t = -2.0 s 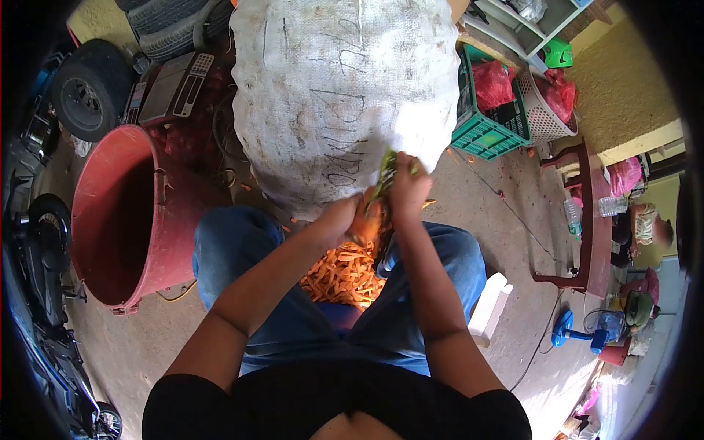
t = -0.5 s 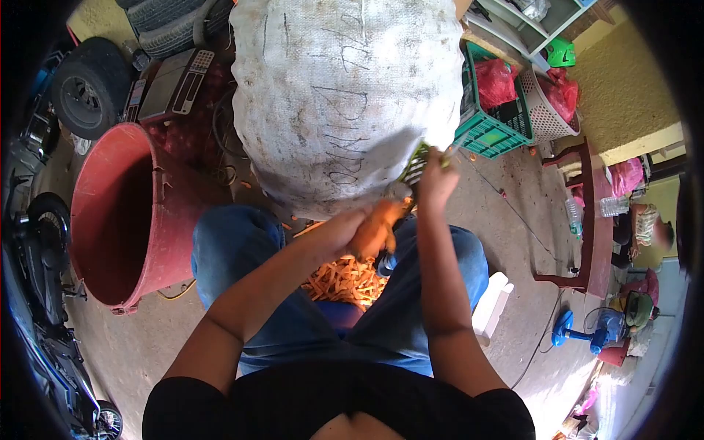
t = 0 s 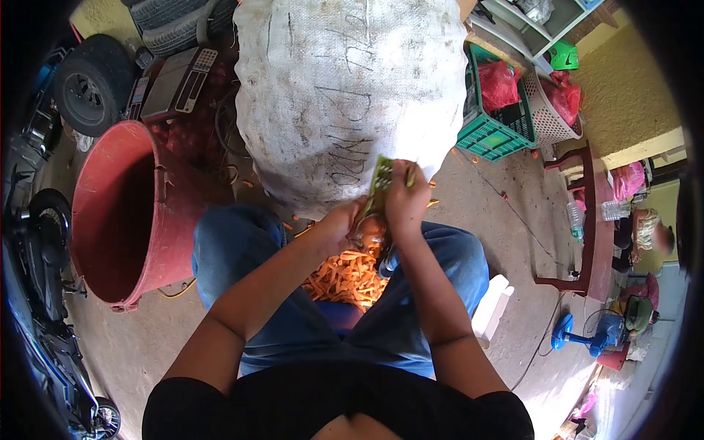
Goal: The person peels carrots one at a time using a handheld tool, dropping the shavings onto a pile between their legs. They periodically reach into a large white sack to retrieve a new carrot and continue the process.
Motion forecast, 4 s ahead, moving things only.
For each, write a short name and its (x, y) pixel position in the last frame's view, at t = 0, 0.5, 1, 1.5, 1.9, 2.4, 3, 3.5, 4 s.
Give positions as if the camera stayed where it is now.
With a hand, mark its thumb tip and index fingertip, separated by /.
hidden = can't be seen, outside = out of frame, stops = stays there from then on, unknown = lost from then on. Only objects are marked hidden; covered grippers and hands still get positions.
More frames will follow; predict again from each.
thick orange carrot: (371, 225) (362, 211) (369, 225) (360, 217) (375, 231) (368, 227) (367, 226) (366, 216) (372, 227)
green grater-peeler: (377, 192) (407, 181) (397, 177) (373, 196) (436, 170) (380, 187) (373, 196) (392, 187) (431, 173)
small green-handled knife: (410, 176) (457, 158) (434, 165) (420, 168) (475, 159) (418, 166) (405, 180) (442, 167) (480, 156)
left hand: (365, 202)/(381, 208) (355, 187)/(375, 198) (364, 196)/(385, 206) (358, 187)/(379, 193) (371, 205)/(384, 215) (360, 191)/(381, 198) (359, 196)/(377, 200) (366, 192)/(387, 201) (373, 202)/(391, 217)
right hand: (399, 163)/(398, 168) (435, 152)/(425, 155) (421, 151)/(417, 157) (398, 161)/(392, 167) (462, 146)/(454, 153) (407, 157)/(405, 160) (394, 165)/(393, 169) (419, 159)/(411, 165) (461, 149)/(454, 152)

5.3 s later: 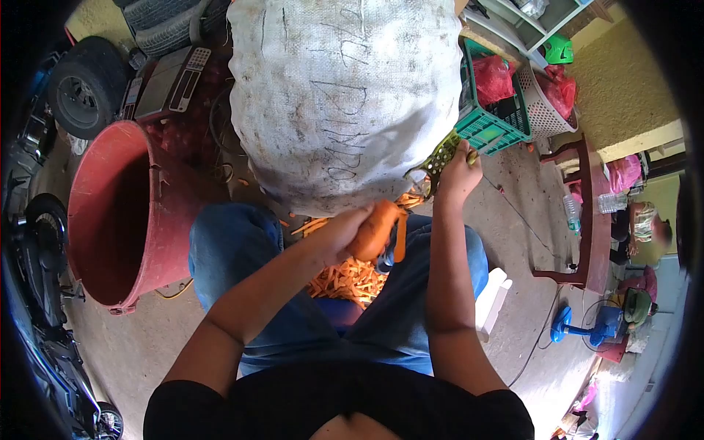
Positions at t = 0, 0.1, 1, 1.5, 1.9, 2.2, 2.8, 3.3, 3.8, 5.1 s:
thick orange carrot: (373, 230) (365, 216) (362, 225) (369, 224) (358, 211) (367, 220) (366, 222) (360, 214) (355, 206) (351, 182)
green grater-peeler: (436, 162) (407, 177) (370, 194) (402, 160) (381, 182) (394, 172) (373, 189) (425, 174) (422, 174) (377, 216)
small green-handled knife: (474, 155) (459, 158) (404, 179) (439, 149) (432, 156) (430, 163) (406, 171) (473, 154) (468, 154) (367, 190)
left hand: (368, 201)/(386, 217) (362, 191)/(384, 202) (356, 184)/(380, 193) (364, 198)/(381, 209) (357, 186)/(378, 197) (365, 190)/(382, 199) (353, 187)/(374, 195) (364, 192)/(375, 203) (370, 212)/(374, 197) (361, 199)/(355, 175)
right hand: (463, 142)/(454, 147) (436, 150)/(427, 155) (396, 162)/(394, 165) (429, 136)/(425, 142) (407, 151)/(399, 156) (421, 146)/(418, 151) (396, 156)/(394, 161) (453, 148)/(443, 151) (445, 148)/(435, 150) (384, 198)/(383, 185)

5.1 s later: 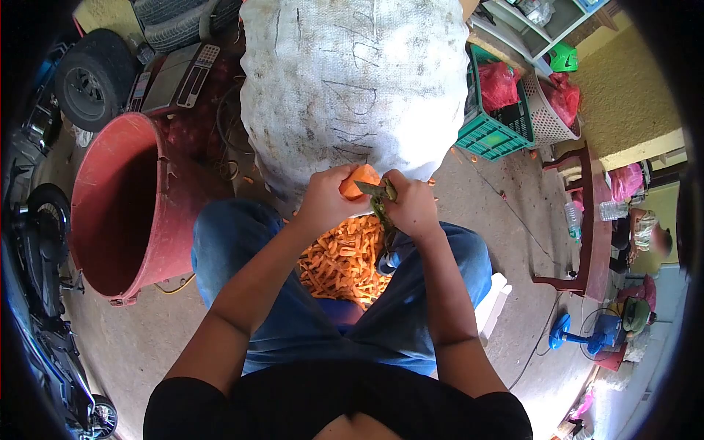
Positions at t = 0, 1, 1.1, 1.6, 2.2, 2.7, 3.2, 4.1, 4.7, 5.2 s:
thick orange carrot: (359, 180) (370, 188) (360, 189) (354, 181) (375, 239) (125, 185) hidden hidden hidden hidden
green grater-peeler: (383, 214) (375, 219) (373, 214) (374, 217) (381, 211) (385, 206) (367, 223) (368, 218) (368, 215) (377, 209)
small green-handled knife: (374, 189) (397, 172) (383, 174) (364, 187) (378, 183) (388, 181) (354, 197) (343, 191) (343, 189) (357, 174)
left hand: (368, 196)/(363, 174) (370, 209)/(362, 178) (366, 206)/(359, 177) (360, 198)/(353, 172) (373, 264)/(385, 229) (127, 201)/(113, 180) outside outside outside outside
right hand: (390, 198)/(389, 184) (381, 165)/(382, 166) (378, 173)/(385, 168) (377, 197)/(381, 184) unknown

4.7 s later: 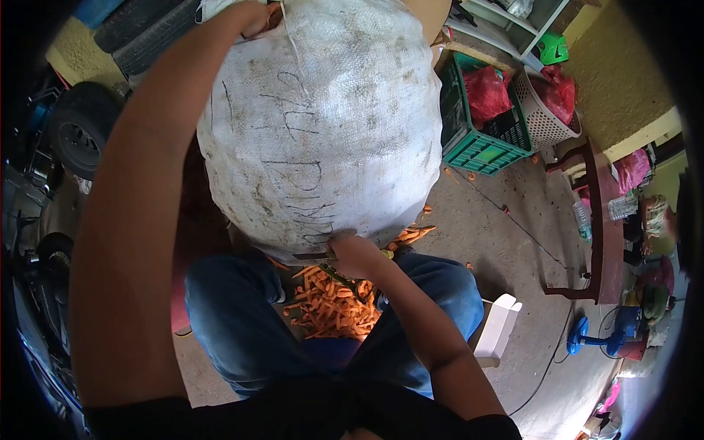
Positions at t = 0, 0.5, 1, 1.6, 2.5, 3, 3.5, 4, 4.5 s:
long tapered orange carrot: (273, 15) (205, 14) (310, 284) (330, 295) (336, 307) (326, 306) (323, 310) (324, 293) (330, 296)
green grater-peeler: (343, 279) (349, 275) (392, 248) (329, 272) (359, 243) (323, 283) (318, 287) (341, 265) (373, 238)
small green-handled knife: (316, 255) (325, 242) (436, 201) (367, 236) (394, 225) (355, 248) (347, 258) (386, 232) (421, 211)
left hand: (264, 27)/(267, 13) (168, 9)/outside (301, 266)/(330, 273) (321, 265)/(339, 269) (331, 280)/(348, 292) (320, 269)/(340, 282) (319, 271)/(340, 281) (321, 268)/(343, 281) (324, 273)/(345, 287)
right hand: (336, 261)/(335, 252) (333, 254)/(341, 248) (404, 210)/(396, 210) (343, 240)/(341, 243) (376, 219)/(376, 221) (341, 246)/(342, 246) (333, 251)/(335, 249) (361, 233)/(357, 235) (394, 213)/(389, 216)

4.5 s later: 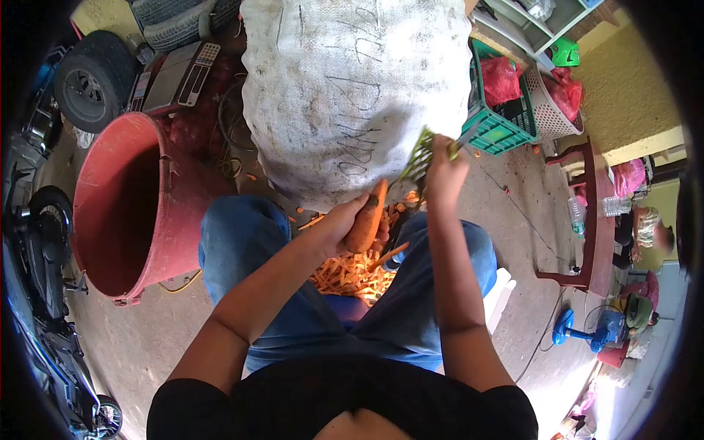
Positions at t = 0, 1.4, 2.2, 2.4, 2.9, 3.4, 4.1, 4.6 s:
long tapered orange carrot: (366, 219) (365, 226) (363, 215) (353, 203) (355, 204) (358, 221) (356, 223) (357, 211)
green grater-peeler: (416, 162) (370, 192) (464, 155) (424, 163) (405, 173) (364, 191) (362, 192) (406, 166)
small green-handled knife: (462, 141) (402, 171) (500, 154) (470, 146) (453, 146) (403, 158) (403, 160) (457, 143)
left hand: (364, 193)/(382, 210) (365, 194)/(383, 206) (364, 192)/(380, 213) (346, 180)/(365, 197) (351, 181)/(370, 195) (358, 189)/(374, 191) (351, 184)/(372, 193) (356, 185)/(374, 202)
right hand: (439, 138)/(432, 144) (395, 155)/(395, 158) (490, 138)/(479, 142) (457, 137)/(448, 139) (435, 140)/(424, 141) (382, 156)/(381, 162) (384, 158)/(380, 163) (431, 140)/(423, 148)

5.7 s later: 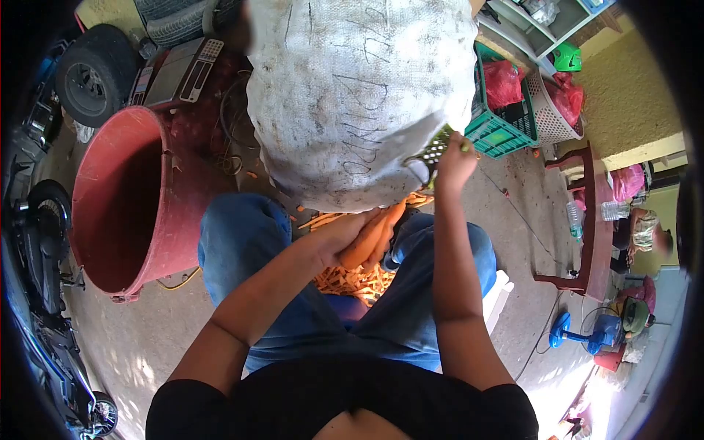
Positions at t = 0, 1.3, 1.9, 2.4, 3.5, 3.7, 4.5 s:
long tapered orange carrot: (370, 236) (363, 223) (362, 228) (361, 208) (357, 193) (358, 192) (372, 206)
green grater-peeler: (431, 152) (368, 188) (365, 195) (394, 172) (380, 216) (381, 217) (363, 227)
small green-handled knife: (468, 145) (401, 171) (395, 173) (444, 147) (379, 187) (381, 186) (365, 171)
left hand: (377, 204)/(389, 228) (363, 189)/(380, 200) (355, 184)/(375, 195) (358, 184)/(379, 202) (370, 199)/(356, 187) (369, 198)/(355, 187) (380, 217)/(380, 195)
right hand: (451, 133)/(445, 138) (393, 157)/(394, 157) (383, 160)/(385, 159) (419, 143)/(412, 148) (377, 193)/(386, 189) (377, 194)/(386, 189) (357, 204)/(357, 198)

